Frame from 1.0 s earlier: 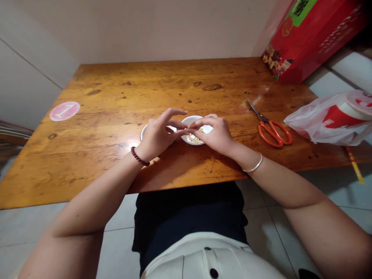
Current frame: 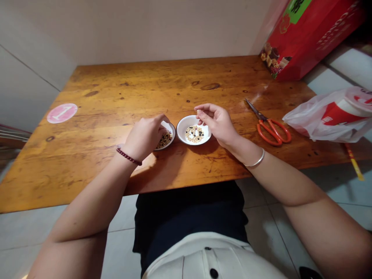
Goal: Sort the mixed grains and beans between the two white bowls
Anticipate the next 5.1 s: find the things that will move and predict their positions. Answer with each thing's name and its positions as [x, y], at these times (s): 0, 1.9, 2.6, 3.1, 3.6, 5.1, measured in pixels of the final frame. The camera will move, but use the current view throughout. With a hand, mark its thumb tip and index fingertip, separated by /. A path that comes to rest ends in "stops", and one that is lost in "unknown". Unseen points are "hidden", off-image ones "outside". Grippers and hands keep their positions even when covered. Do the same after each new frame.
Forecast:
left hand: [162, 129]/[167, 123] [157, 139]/[164, 131] [159, 132]/[162, 132] [148, 141]/[154, 139] [150, 135]/[154, 138] [180, 127]/[174, 126]
right hand: [194, 110]/[194, 110] [190, 126]/[189, 124] [192, 123]/[191, 116] [196, 119]/[190, 119] [195, 119]/[192, 119] [180, 127]/[180, 128]

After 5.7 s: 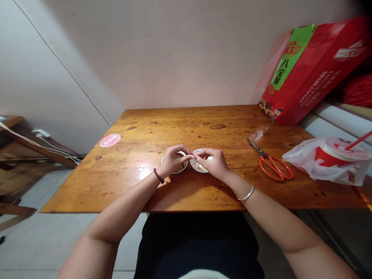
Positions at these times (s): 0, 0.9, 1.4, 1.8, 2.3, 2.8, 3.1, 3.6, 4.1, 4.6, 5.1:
small dark bean: hidden hidden hidden hidden hidden hidden hidden [184, 153] [191, 154] stops
left hand: [196, 157]/[191, 156] [192, 153]/[190, 149] [172, 160]/[174, 160] [174, 158]/[175, 160] [179, 161]/[177, 158] [179, 163]/[177, 160] [176, 162]/[177, 162] [182, 155]/[183, 155] [191, 154]/[191, 154] stops
right hand: [194, 156]/[194, 157] [193, 156]/[192, 155] [196, 155]/[193, 153] [195, 156]/[192, 155] [196, 154]/[192, 153] [196, 155]/[194, 155] [196, 157]/[193, 156] [195, 155]/[193, 152] stops

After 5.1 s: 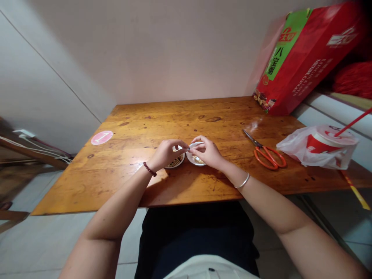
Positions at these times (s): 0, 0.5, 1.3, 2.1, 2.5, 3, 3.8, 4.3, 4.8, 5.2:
left hand: [187, 150]/[187, 150] [186, 149]/[187, 150] [186, 147]/[187, 147] [187, 147]/[186, 146] [186, 147]/[186, 146] [188, 148]/[189, 148] [184, 147]/[183, 144] [174, 158]/[176, 157] [172, 154]/[174, 156] [182, 154]/[182, 147]

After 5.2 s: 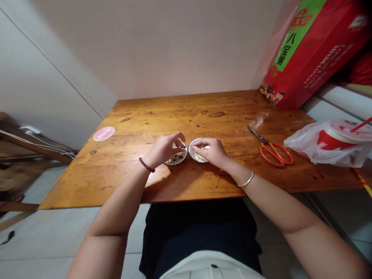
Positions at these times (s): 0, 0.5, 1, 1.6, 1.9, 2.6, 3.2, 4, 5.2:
small grain: [185, 148] [191, 146] [191, 148] [190, 148] [191, 146] [190, 144] [189, 144] [192, 141] [192, 141]
left hand: [184, 150]/[184, 143] [192, 147]/[187, 140] [192, 148]/[186, 140] [192, 148]/[186, 141] [191, 146]/[189, 147] [192, 144]/[189, 146] stops

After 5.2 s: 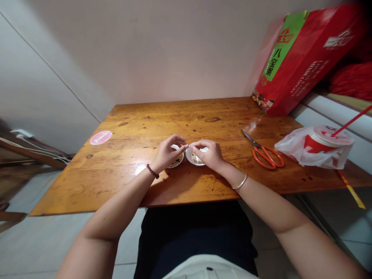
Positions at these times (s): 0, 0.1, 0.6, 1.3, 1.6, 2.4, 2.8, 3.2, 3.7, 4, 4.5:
left hand: [190, 147]/[185, 142] [190, 147]/[185, 142] [190, 147]/[185, 142] [190, 148]/[188, 145] [181, 147]/[181, 145] [176, 153]/[174, 156] [176, 152]/[173, 153] [187, 147]/[186, 147] stops

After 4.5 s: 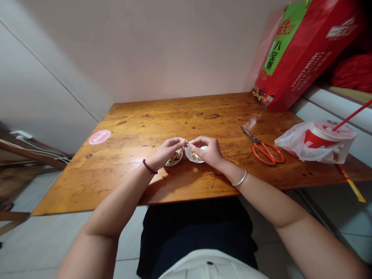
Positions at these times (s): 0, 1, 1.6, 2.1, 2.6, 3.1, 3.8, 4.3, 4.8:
right hand: [189, 146]/[189, 146] [191, 147]/[190, 149] [191, 147]/[189, 148] [187, 146]/[186, 140] [189, 144]/[186, 141] [191, 142]/[188, 140] [192, 142]/[188, 141] [191, 141]/[188, 137] [187, 147]/[191, 136]

